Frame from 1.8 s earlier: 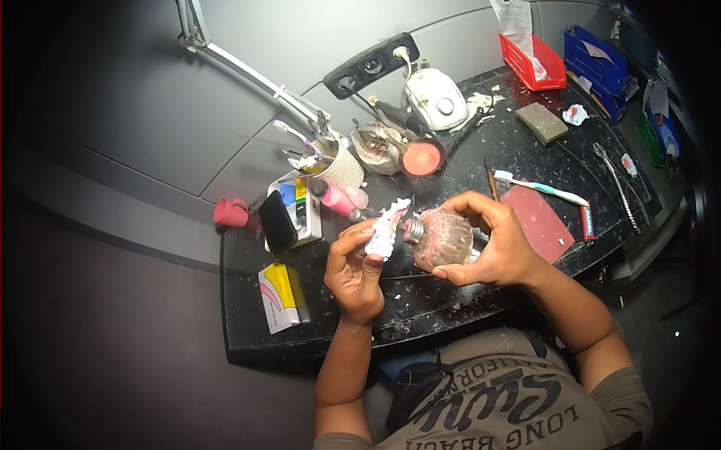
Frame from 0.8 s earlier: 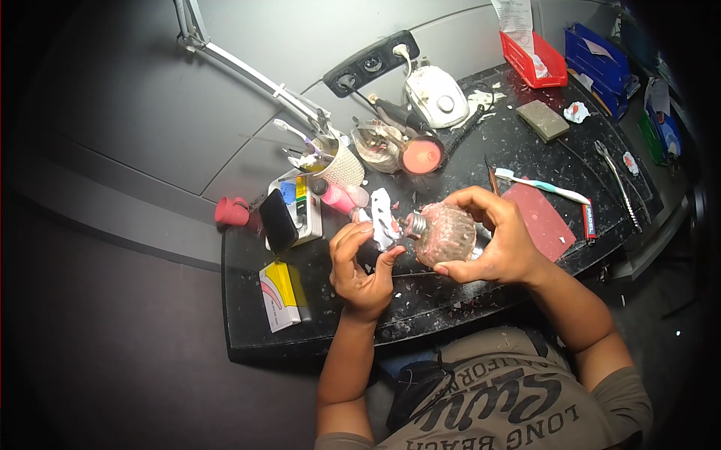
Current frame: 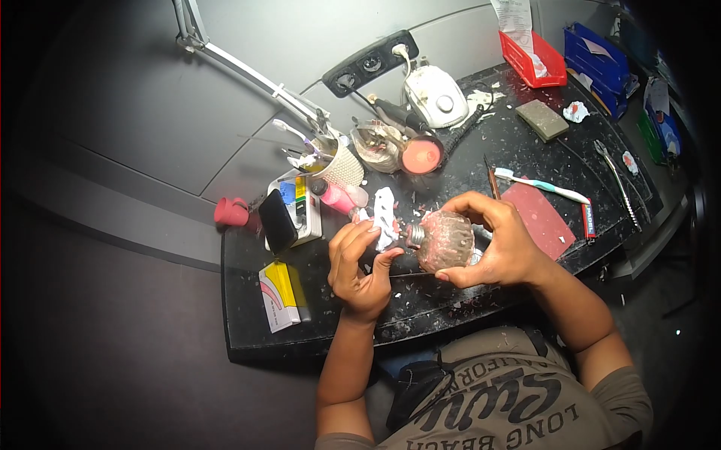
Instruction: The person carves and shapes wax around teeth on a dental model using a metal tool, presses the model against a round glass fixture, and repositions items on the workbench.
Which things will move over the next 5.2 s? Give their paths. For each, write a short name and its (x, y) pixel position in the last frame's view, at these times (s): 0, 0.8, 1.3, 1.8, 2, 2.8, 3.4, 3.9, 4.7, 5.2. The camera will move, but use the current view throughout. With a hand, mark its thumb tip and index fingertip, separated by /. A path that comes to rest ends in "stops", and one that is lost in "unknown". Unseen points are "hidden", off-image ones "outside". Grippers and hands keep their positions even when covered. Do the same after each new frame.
white dental model with pink wax: (384, 219) (384, 224) (385, 225) (386, 225) (377, 224) (382, 223) (383, 224) (388, 225) (372, 219) (368, 213)
round glass spirit lamp: (444, 241) (441, 238) (440, 236) (439, 239) (454, 223) (441, 228) (443, 224) (441, 229) (452, 231) (459, 223)
left hand: (399, 243)/(373, 227) (382, 246)/(368, 222) (383, 247)/(370, 221) (383, 247)/(369, 222) (365, 247)/(356, 220) (371, 247)/(360, 218) (371, 247)/(358, 218) (381, 247)/(366, 221) (352, 232)/(354, 212) (343, 219)/(349, 202)
right hand: (444, 273)/(445, 215) (442, 268)/(445, 212) (441, 265)/(445, 212) (442, 269)/(443, 214) (453, 256)/(453, 197) (439, 257)/(446, 204) (440, 253)/(446, 203) (439, 255)/(445, 206) (446, 257)/(455, 206) (490, 230)/(497, 185)

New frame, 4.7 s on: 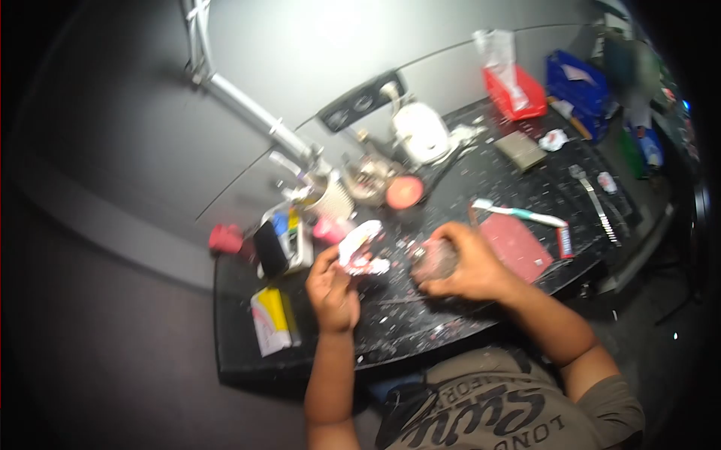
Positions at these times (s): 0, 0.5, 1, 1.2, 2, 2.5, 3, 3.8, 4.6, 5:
white dental model with pink wax: (359, 249) (356, 244) (359, 258) (342, 269) (339, 265) (336, 265) (345, 279) (325, 274) (333, 275) (330, 277)
white cloth: hidden (595, 108) (562, 117) (549, 121) (501, 138) (494, 140) (504, 143) stops
grey rectangular sponge block: (519, 150) (519, 150) (519, 150) (519, 150) (519, 150) (525, 152) (529, 153) (597, 346) hidden hidden
left hand: (340, 261)/(343, 242) (333, 249)/(339, 233) (331, 259)/(343, 245) (314, 254)/(330, 235) (310, 265)/(328, 244) (305, 273)/(321, 252) (310, 284)/(327, 260) (291, 284)/(312, 255) (299, 285)/(312, 263) (301, 288)/(311, 263)
right hand: (427, 283)/(436, 236) (468, 257)/(474, 216) (551, 99)/(556, 99) (546, 97)/(556, 104) (518, 134)/(518, 115) (510, 166)/(502, 134) (543, 163)/(552, 164) (610, 333)/(614, 331) (547, 332)/(550, 331) (549, 335)/(553, 335)

